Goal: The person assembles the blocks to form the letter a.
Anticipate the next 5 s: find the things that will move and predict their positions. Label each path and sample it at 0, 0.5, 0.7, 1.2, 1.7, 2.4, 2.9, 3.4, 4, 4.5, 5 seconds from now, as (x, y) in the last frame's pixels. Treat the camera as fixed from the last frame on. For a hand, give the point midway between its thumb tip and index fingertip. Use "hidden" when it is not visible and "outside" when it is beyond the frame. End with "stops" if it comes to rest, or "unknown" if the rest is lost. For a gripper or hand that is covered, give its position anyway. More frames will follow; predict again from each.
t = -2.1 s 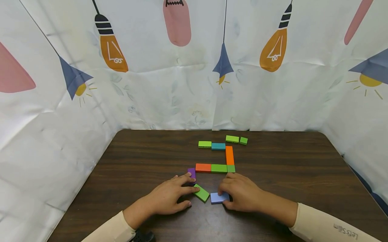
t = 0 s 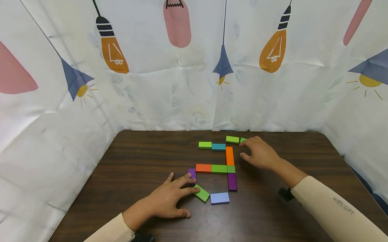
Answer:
small green square block: (243, 141) (244, 141) (244, 141) (249, 147) (251, 151) (248, 162) (244, 173) (240, 184) (236, 194) (235, 197) (235, 197)
right hand: (236, 152) (240, 147) (241, 147) (245, 151) (248, 154) (246, 166) (242, 179) (238, 191) (234, 201) (234, 204) (233, 205)

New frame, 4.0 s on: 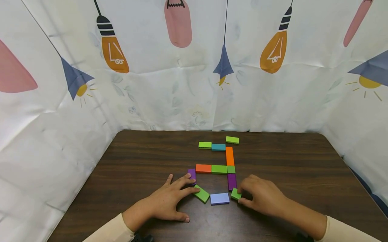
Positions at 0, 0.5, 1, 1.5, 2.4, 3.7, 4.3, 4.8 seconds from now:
lime green rectangular block: (232, 140) (232, 140) (232, 140) (232, 140) (232, 140) (235, 142) (244, 147) (248, 152)
right hand: (235, 201) (234, 205) (233, 205) (233, 205) (234, 160) (233, 147) (242, 150) (246, 154)

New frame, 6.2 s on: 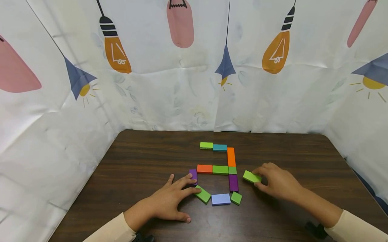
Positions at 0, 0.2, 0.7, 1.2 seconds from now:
lime green rectangular block: (252, 178) (252, 181) (253, 192) (254, 202)
right hand: (250, 182) (250, 186) (250, 197) (251, 209)

